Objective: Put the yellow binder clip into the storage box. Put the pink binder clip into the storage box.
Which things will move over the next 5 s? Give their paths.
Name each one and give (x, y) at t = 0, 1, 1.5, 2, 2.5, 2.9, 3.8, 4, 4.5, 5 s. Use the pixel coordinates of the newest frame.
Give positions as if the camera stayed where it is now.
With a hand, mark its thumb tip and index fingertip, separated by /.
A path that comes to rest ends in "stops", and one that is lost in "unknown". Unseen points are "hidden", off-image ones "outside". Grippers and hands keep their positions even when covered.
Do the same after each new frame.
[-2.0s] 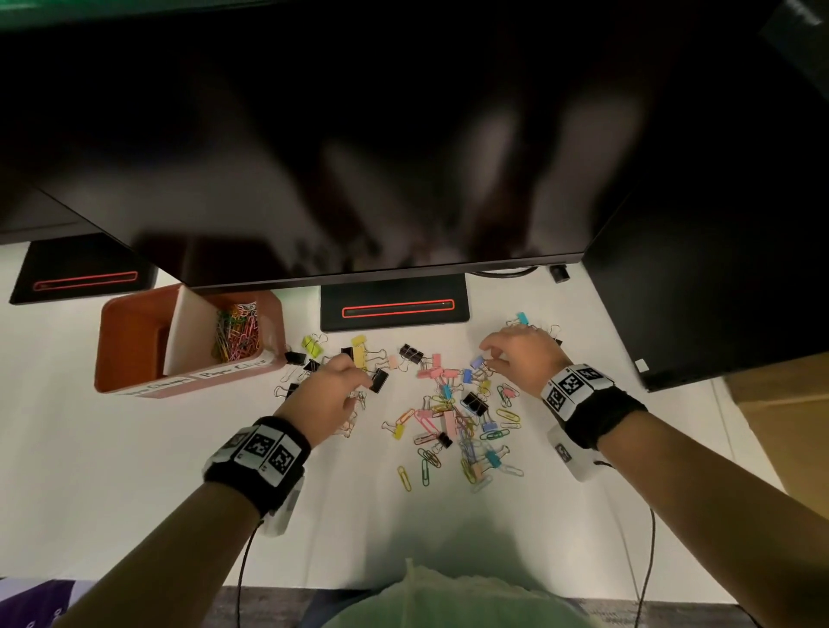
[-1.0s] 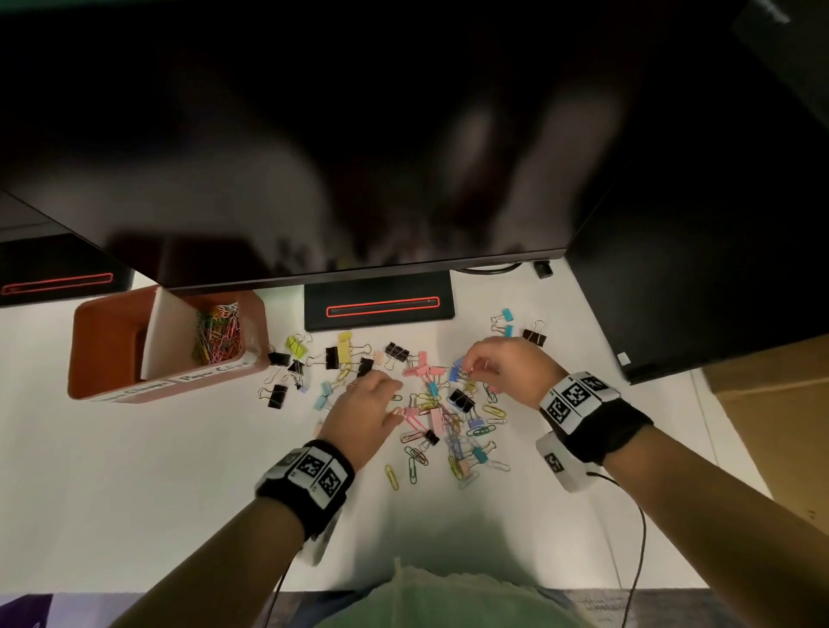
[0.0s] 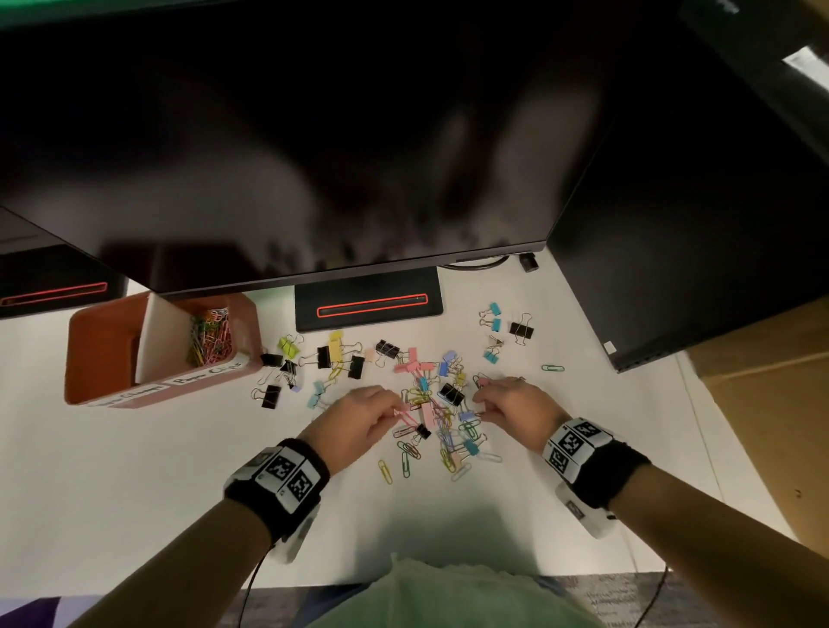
yellow paper clip: (385, 471) (386, 441) (243, 360) hidden hidden hidden hidden hidden hidden hidden
left hand: (395, 416)/(404, 409) (378, 455)/(379, 450) (240, 367)/(244, 367) (158, 337)/(166, 314) (323, 381)/(330, 363) (337, 372)/(341, 363) (346, 387)/(354, 379) (384, 425)/(397, 412) (394, 416)/(395, 415) (388, 416)/(387, 414)
right hand: (481, 413)/(476, 400) (449, 424)/(437, 416) (401, 391)/(394, 392) (178, 332)/(182, 303) (390, 397)/(390, 374) (411, 386)/(408, 366) (419, 389)/(413, 377) (430, 377)/(421, 365) (420, 385)/(410, 364) (419, 361)/(419, 358)

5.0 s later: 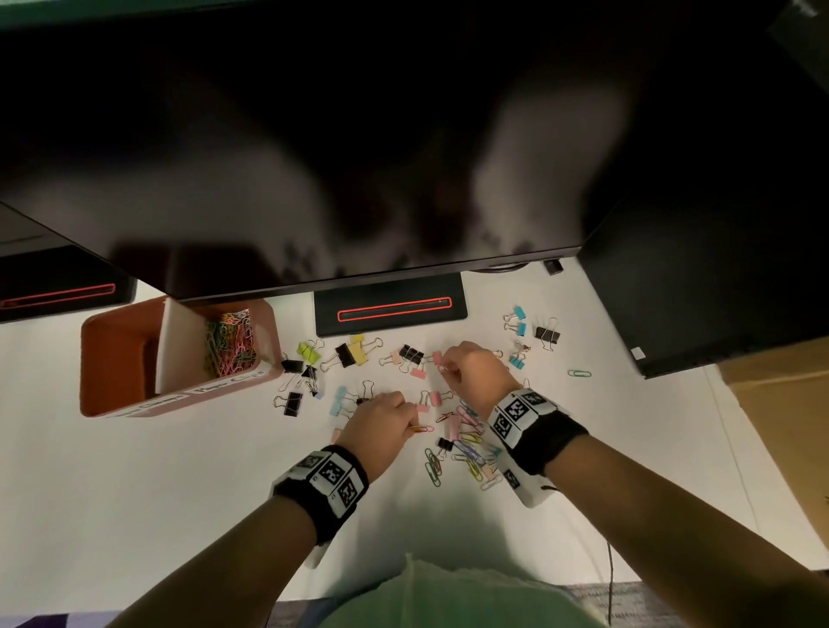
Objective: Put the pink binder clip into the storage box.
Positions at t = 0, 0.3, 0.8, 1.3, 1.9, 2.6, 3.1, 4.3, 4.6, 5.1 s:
small black binder clip: (446, 444) (446, 444) (446, 444) (446, 444) (446, 444) (446, 444) (446, 444) (446, 444) (442, 439) (421, 432)
left hand: (415, 424)/(413, 422) (413, 423)/(416, 424) (422, 472)/(438, 465) (417, 448)/(414, 446) (404, 459)/(400, 456) (395, 446)/(396, 447) (230, 384)/(234, 380) (423, 427)/(442, 410) (432, 420)/(431, 421) (453, 445)/(453, 448)
right hand: (445, 367)/(444, 364) (452, 377)/(443, 369) (444, 378)/(444, 376) (451, 405)/(442, 402) (450, 408)/(452, 408) (455, 409)/(442, 404) (389, 387)/(388, 390) (490, 425)/(480, 393) (481, 425)/(475, 390) (490, 410)/(490, 405)

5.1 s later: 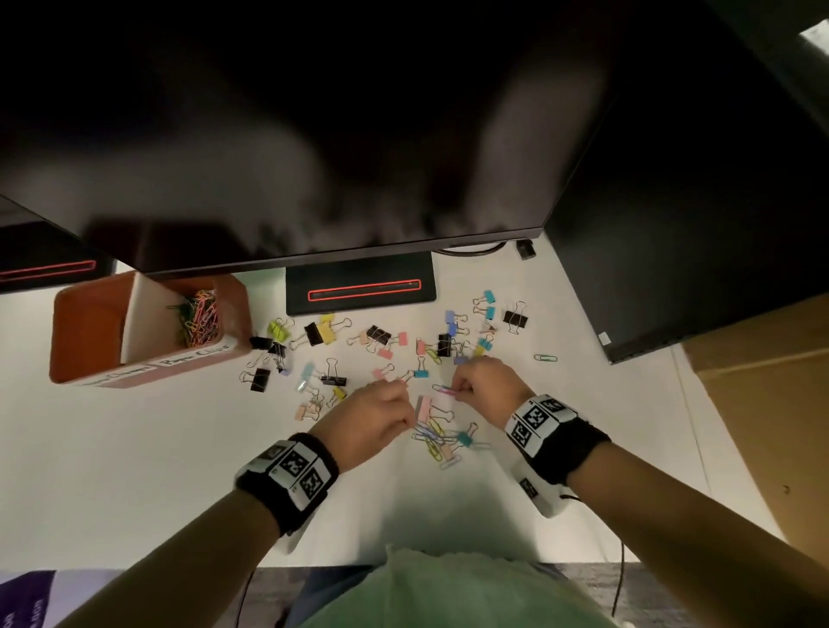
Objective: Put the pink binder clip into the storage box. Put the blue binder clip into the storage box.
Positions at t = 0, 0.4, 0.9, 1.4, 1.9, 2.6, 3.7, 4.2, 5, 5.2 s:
small black binder clip: (383, 411) (368, 405) (349, 398) (349, 398) (349, 398) (349, 398) hidden hidden hidden hidden
pink paper clip: (447, 390) (459, 403) (531, 360) (510, 375) (291, 333) hidden hidden hidden hidden hidden
left hand: (409, 422)/(409, 426) (426, 456)/(433, 454) (413, 443)/(422, 437) (423, 424)/(429, 424) (179, 314)/(175, 308) (257, 343)/(270, 327) (402, 325)/(408, 307) (414, 338)/(416, 341) (436, 349)/(444, 343) (435, 349)/(437, 347)
right hand: (452, 391)/(454, 386) (467, 399)/(465, 396) (535, 365)/(543, 361) (519, 379)/(518, 376) (306, 335)/(301, 336) (334, 340)/(332, 335) (496, 381)/(493, 364) (492, 363)/(483, 352) (502, 363)/(490, 349) (490, 361)/(476, 344)

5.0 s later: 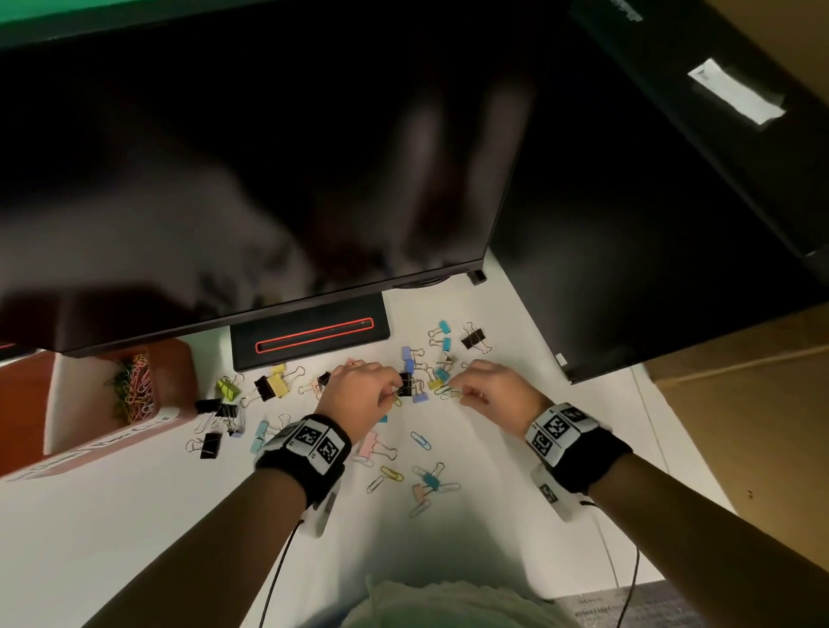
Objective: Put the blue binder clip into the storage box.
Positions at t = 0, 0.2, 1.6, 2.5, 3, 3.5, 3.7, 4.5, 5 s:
left hand: (394, 391)/(402, 382) (393, 390)/(396, 387) (400, 405)/(401, 406) (385, 370)/(396, 352) (400, 358)/(424, 336) (414, 369)/(414, 371) (407, 371)/(410, 372) (371, 488)/(383, 471) (368, 481)/(368, 482)
right hand: (463, 397)/(449, 383) (451, 395)/(435, 379) (454, 387)/(445, 387) (446, 339)/(441, 339) (463, 368)/(459, 361) (466, 409)/(462, 400) (466, 408)/(461, 402) (423, 442)/(416, 427) (417, 442)/(409, 440)

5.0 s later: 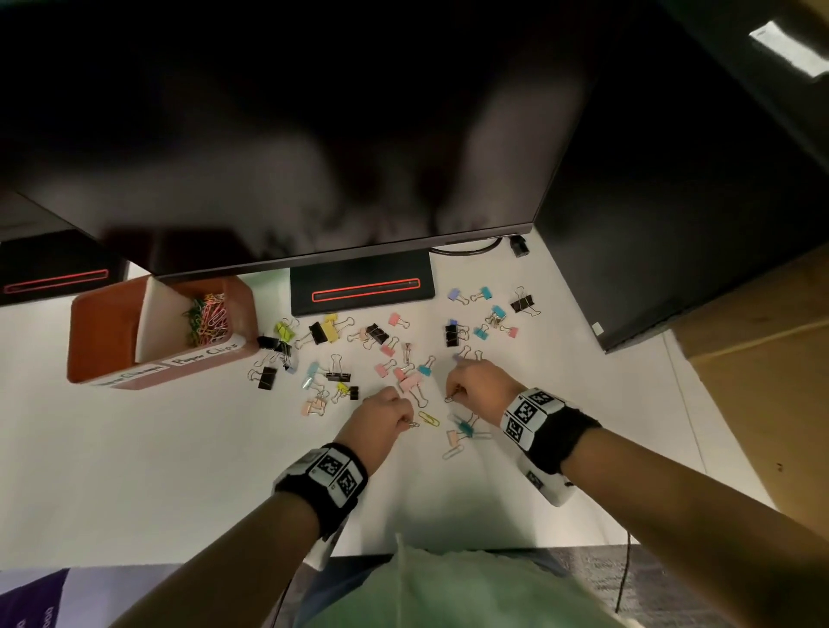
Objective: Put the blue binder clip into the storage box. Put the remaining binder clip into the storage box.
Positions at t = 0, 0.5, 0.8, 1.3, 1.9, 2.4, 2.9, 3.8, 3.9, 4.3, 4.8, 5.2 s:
teal binder clip: (465, 429) (465, 429) (465, 429) hidden hidden (465, 428) (462, 399) (473, 403) stops
yellow paper clip: (429, 418) (429, 418) (429, 418) (429, 418) (429, 418) (429, 418) (422, 407) (403, 408) (406, 412) (450, 457) (441, 441) (390, 426)
left hand: (408, 421)/(407, 423) (367, 433)/(381, 434) (334, 408)/(340, 409) (178, 328)/(177, 309) (327, 380)/(340, 367) (425, 416)/(431, 404) (415, 414)/(417, 414) (401, 407)/(399, 407) (403, 412)/(400, 413) (450, 456)/(451, 441) (433, 435)/(431, 437) (386, 425)/(388, 428)
right hand: (455, 392)/(446, 391) (452, 397)/(441, 393) (424, 384)/(417, 382) (187, 309)/(184, 296) (383, 330)/(368, 321) (471, 436)/(457, 402) (479, 410)/(474, 396) (471, 384)/(465, 384) (477, 383)/(471, 382) (489, 400)/(486, 400) (490, 401)/(486, 396) (467, 387)/(458, 376)

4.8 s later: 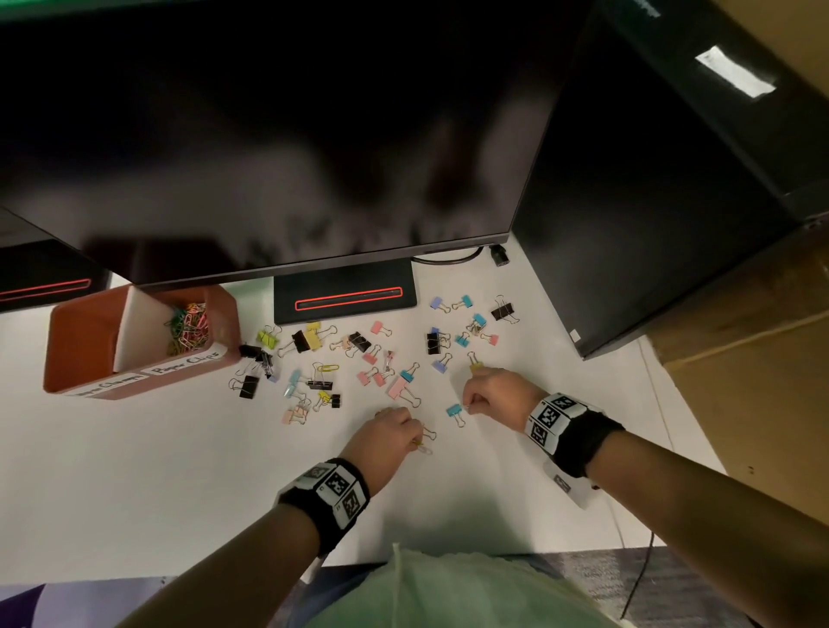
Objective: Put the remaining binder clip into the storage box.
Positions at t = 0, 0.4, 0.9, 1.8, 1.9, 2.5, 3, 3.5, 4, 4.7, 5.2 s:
yellow-green binder clip: (268, 338) (268, 338) (268, 338) (268, 338) (268, 338) (268, 338) (271, 356) (274, 375) (135, 346) (80, 324) hidden
black binder clip: (249, 386) (249, 386) (249, 386) (249, 386) (249, 386) (249, 386) (246, 393) (243, 400) (107, 381) (109, 347) (109, 347)
black binder clip: (250, 351) (250, 351) (250, 351) (250, 351) (250, 351) (250, 351) (260, 355) (260, 390) (113, 355) (127, 339) (127, 339)
yellow paper clip: (422, 448) (371, 434) (239, 415) (142, 352) (131, 336) hidden hidden hidden hidden hidden hidden
left hand: (414, 442)/(411, 444) (366, 433)/(368, 435) (233, 420)/(234, 423) (137, 357)/(137, 357) (129, 342)/(128, 340) (183, 391)/(194, 360) (249, 387)/(257, 346) (232, 408)/(236, 400) (68, 375)/(65, 366) (163, 400)/(178, 379) (223, 409)/(245, 397)
right hand: (470, 408)/(467, 403) (447, 394)/(439, 383) (317, 362)/(317, 356) (310, 349)/(309, 353) (279, 332)/(274, 331) (210, 320)/(204, 312) (256, 372)/(258, 342) (274, 372)/(272, 370) (134, 348)/(130, 341) (274, 339)/(276, 320) (301, 360)/(302, 338)

